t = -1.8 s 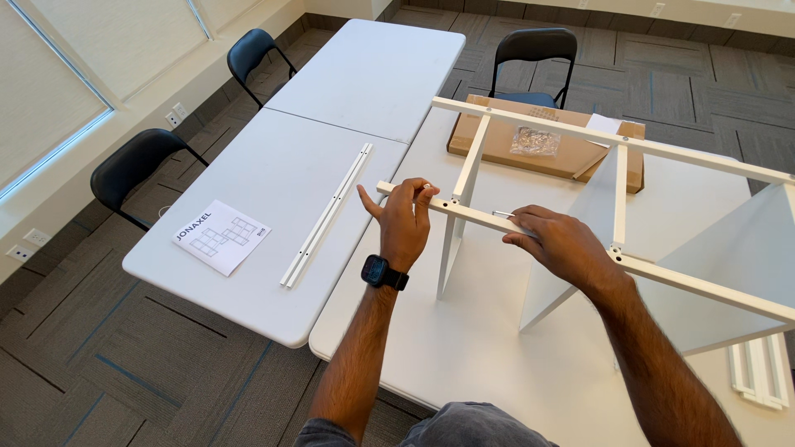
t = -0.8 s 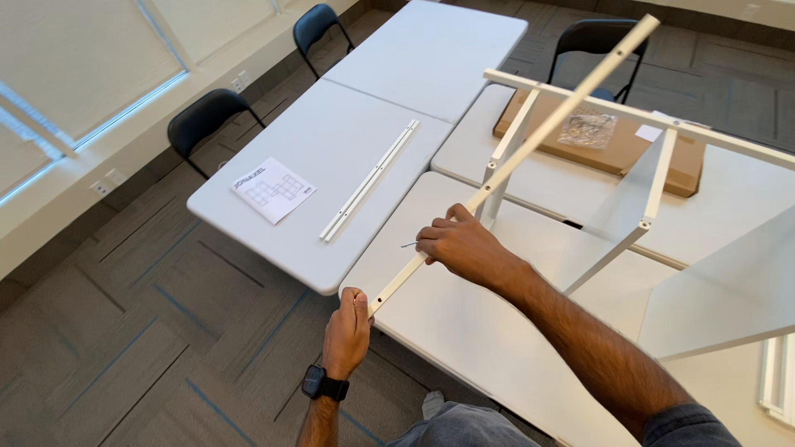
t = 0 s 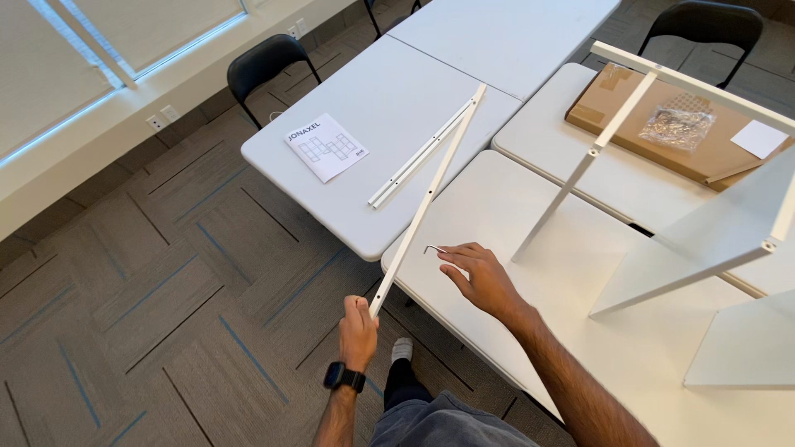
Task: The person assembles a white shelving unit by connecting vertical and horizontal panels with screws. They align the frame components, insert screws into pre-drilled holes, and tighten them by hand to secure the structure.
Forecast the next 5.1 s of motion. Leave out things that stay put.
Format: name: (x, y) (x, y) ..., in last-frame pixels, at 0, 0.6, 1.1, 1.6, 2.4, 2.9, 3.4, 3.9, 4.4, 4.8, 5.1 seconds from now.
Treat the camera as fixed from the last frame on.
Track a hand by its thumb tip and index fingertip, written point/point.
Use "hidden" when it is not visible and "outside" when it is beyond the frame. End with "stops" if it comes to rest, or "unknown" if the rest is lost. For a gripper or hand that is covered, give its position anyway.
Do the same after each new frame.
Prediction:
long white rail with holes: (430, 195) (418, 170) (434, 159) (432, 160) (420, 145) (432, 162) (442, 148) stops
metal Allen key: (435, 248) (419, 207) (436, 204) (433, 214) (408, 215) (426, 221) (434, 216) stops
small silver screw: hidden hidden hidden hidden (404, 223) (419, 230) (426, 225) stops
left hand: (363, 301)/(366, 308) (368, 222)/(372, 231) (387, 216)/(387, 226) (384, 219)/(382, 227) (408, 225)/(403, 221) (372, 238)/(368, 239) (383, 222)/(380, 223) (385, 217)/(381, 219) (386, 214)/(370, 205) (387, 212)/(376, 202) (386, 212)/(377, 203)
right hand: (443, 268)/(437, 257) (419, 218)/(418, 216) (434, 213)/(434, 211) (431, 220)/(431, 219) (405, 222)/(407, 221) (419, 229)/(422, 228) (426, 224)/(430, 223) stops

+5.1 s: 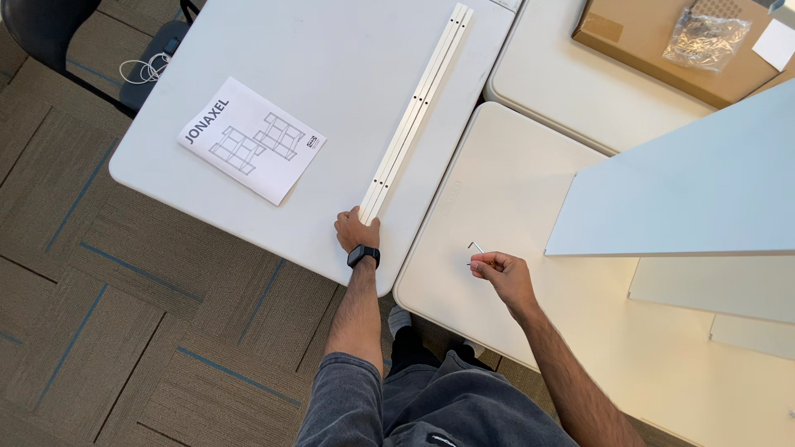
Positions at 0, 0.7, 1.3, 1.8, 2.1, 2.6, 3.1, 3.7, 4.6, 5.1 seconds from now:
long white rail with holes: (425, 102) (425, 102) (458, 100) stops
metal Allen key: (478, 248) (482, 248) (534, 260) (696, 397) outside outside outside outside outside outside
small silver screw: (471, 263) (474, 264) (518, 274) (662, 403) outside outside outside outside outside outside
left hand: (376, 219)/(358, 209) (382, 219)/(357, 205) (522, 287)/(519, 270) (675, 410)/(668, 398) outside outside outside outside outside outside
right hand: (473, 265)/(473, 258) (477, 265)/(478, 259) (524, 272)/(524, 267) (672, 404)/(670, 398) outside outside outside outside outside outside

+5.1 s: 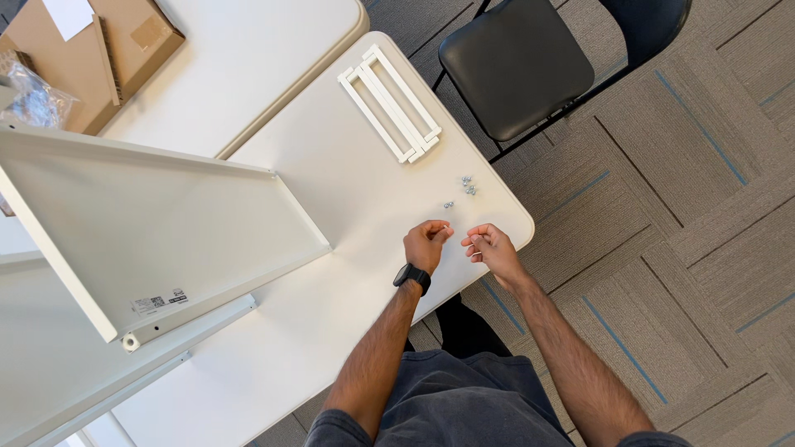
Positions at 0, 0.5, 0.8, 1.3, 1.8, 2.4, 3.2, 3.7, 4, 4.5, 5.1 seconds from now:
metal Allen key: (479, 240) (479, 229) (468, 222) (466, 218) (467, 216) (467, 217) (402, 265) hidden hidden hidden outside
small silver screw: (447, 227) (443, 212) (448, 211) (449, 209) (450, 208) (451, 206) (440, 212) stops
left hand: (450, 231)/(448, 225) (444, 217)/(441, 213) (449, 215)/(446, 210) (450, 216)/(449, 214) (450, 213)/(448, 210) (450, 211)/(447, 209) (387, 271)/(383, 267) (281, 354)/(288, 354) (197, 409)/(212, 408) outside outside
right hand: (473, 236)/(468, 233) (467, 231)/(461, 225) (459, 224)/(456, 214) (455, 218)/(452, 205) (457, 217)/(454, 205) (457, 219)/(453, 205) (392, 269)/(390, 264) (283, 359)/(293, 353) (212, 413)/(219, 406) outside/(62, 446) outside

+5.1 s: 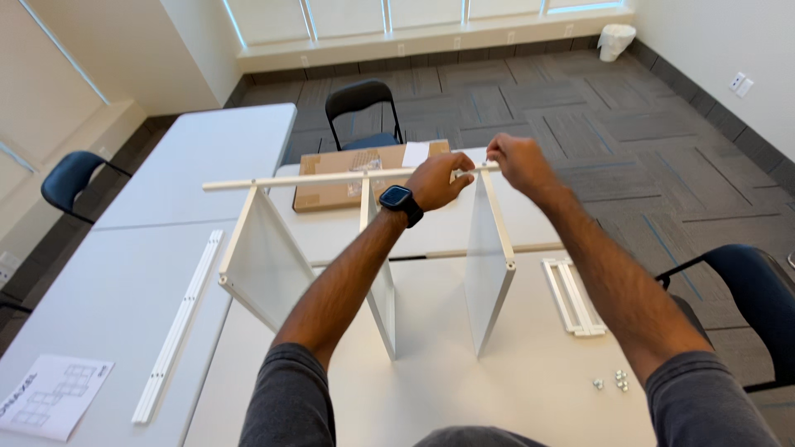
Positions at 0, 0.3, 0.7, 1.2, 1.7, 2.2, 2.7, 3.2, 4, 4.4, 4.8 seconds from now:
metal Allen key: (489, 161) (485, 162) (488, 162) (492, 162) (492, 157) (465, 155) (493, 161) (484, 154) (494, 158) (467, 158) (473, 160)
left hand: (470, 176)/(471, 167) (479, 176)/(478, 159) (480, 183)/(477, 162) (480, 186)/(483, 161) (477, 189)/(485, 163) (475, 198)/(483, 165) (478, 204)/(484, 162) (479, 204)/(486, 163) (480, 204)/(485, 163) (493, 211)/(484, 165) (500, 197)/(478, 165)
right hand: (485, 154)/(491, 154) (484, 155)/(486, 156) (482, 157)/(484, 159) (500, 161)/(494, 160) (491, 157)/(490, 146) (465, 144)/(463, 148) (484, 145)/(497, 174) (472, 134)/(478, 149) (487, 132)/(496, 160) (457, 144)/(466, 159) (456, 155)/(467, 170)

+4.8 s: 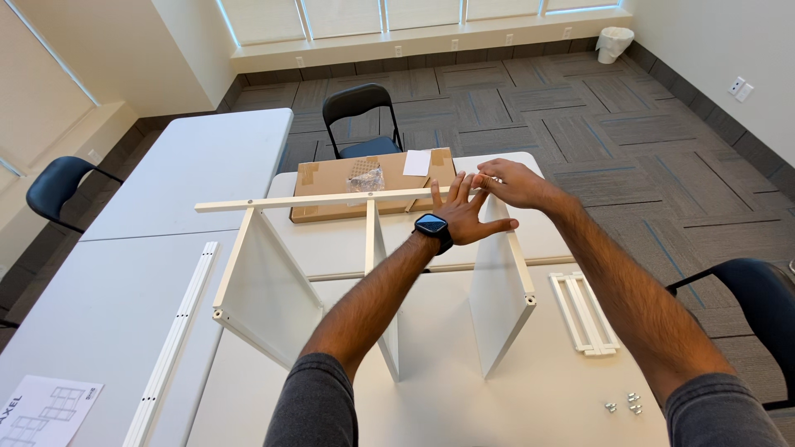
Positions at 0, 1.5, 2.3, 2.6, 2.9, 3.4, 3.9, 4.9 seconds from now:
metal Allen key: (487, 179) (489, 175) (482, 173) (497, 175) (508, 175) (479, 175) (506, 175) (504, 177)
right hand: (470, 174)/(480, 188) (476, 159)/(481, 184) (472, 163)/(481, 172) (492, 175)/(496, 188) (511, 164)/(515, 182) (474, 162)/(479, 174) (507, 157)/(513, 180) (502, 163)/(507, 185)

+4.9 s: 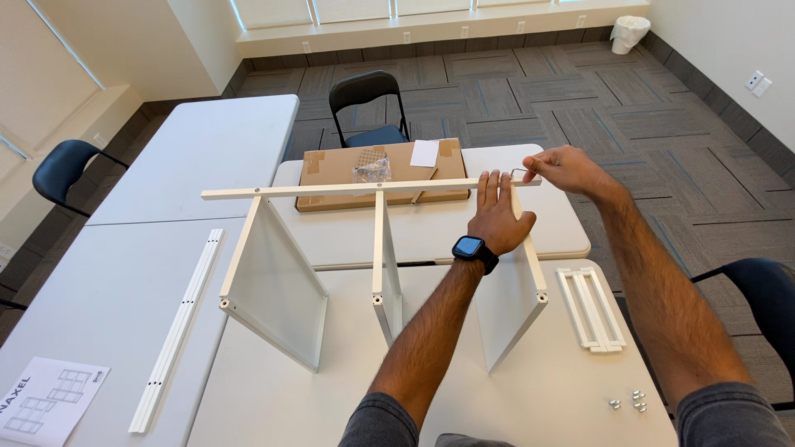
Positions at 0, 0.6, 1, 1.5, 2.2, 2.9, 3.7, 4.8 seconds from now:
metal Allen key: (520, 170) (495, 155) (495, 172) (514, 156) (510, 172) (532, 151) (588, 184) hidden
small silver screw: (512, 181) (511, 179) (511, 178) (510, 176) (510, 180) (521, 164) (560, 193) hidden
left hand: (530, 213)/(508, 175) (528, 211)/(506, 173) (529, 212)/(507, 174) (529, 212)/(507, 175) (527, 213)/(511, 196) (529, 213)/(504, 203) (532, 215)/(508, 189) (535, 213)/(503, 194)
right hand: (520, 156)/(523, 179) (495, 162)/(502, 164) (503, 172)/(502, 172) (513, 162)/(512, 159) (510, 172)/(508, 172) (527, 154)/(525, 151) (572, 188)/(576, 183) (539, 209)/(530, 219)

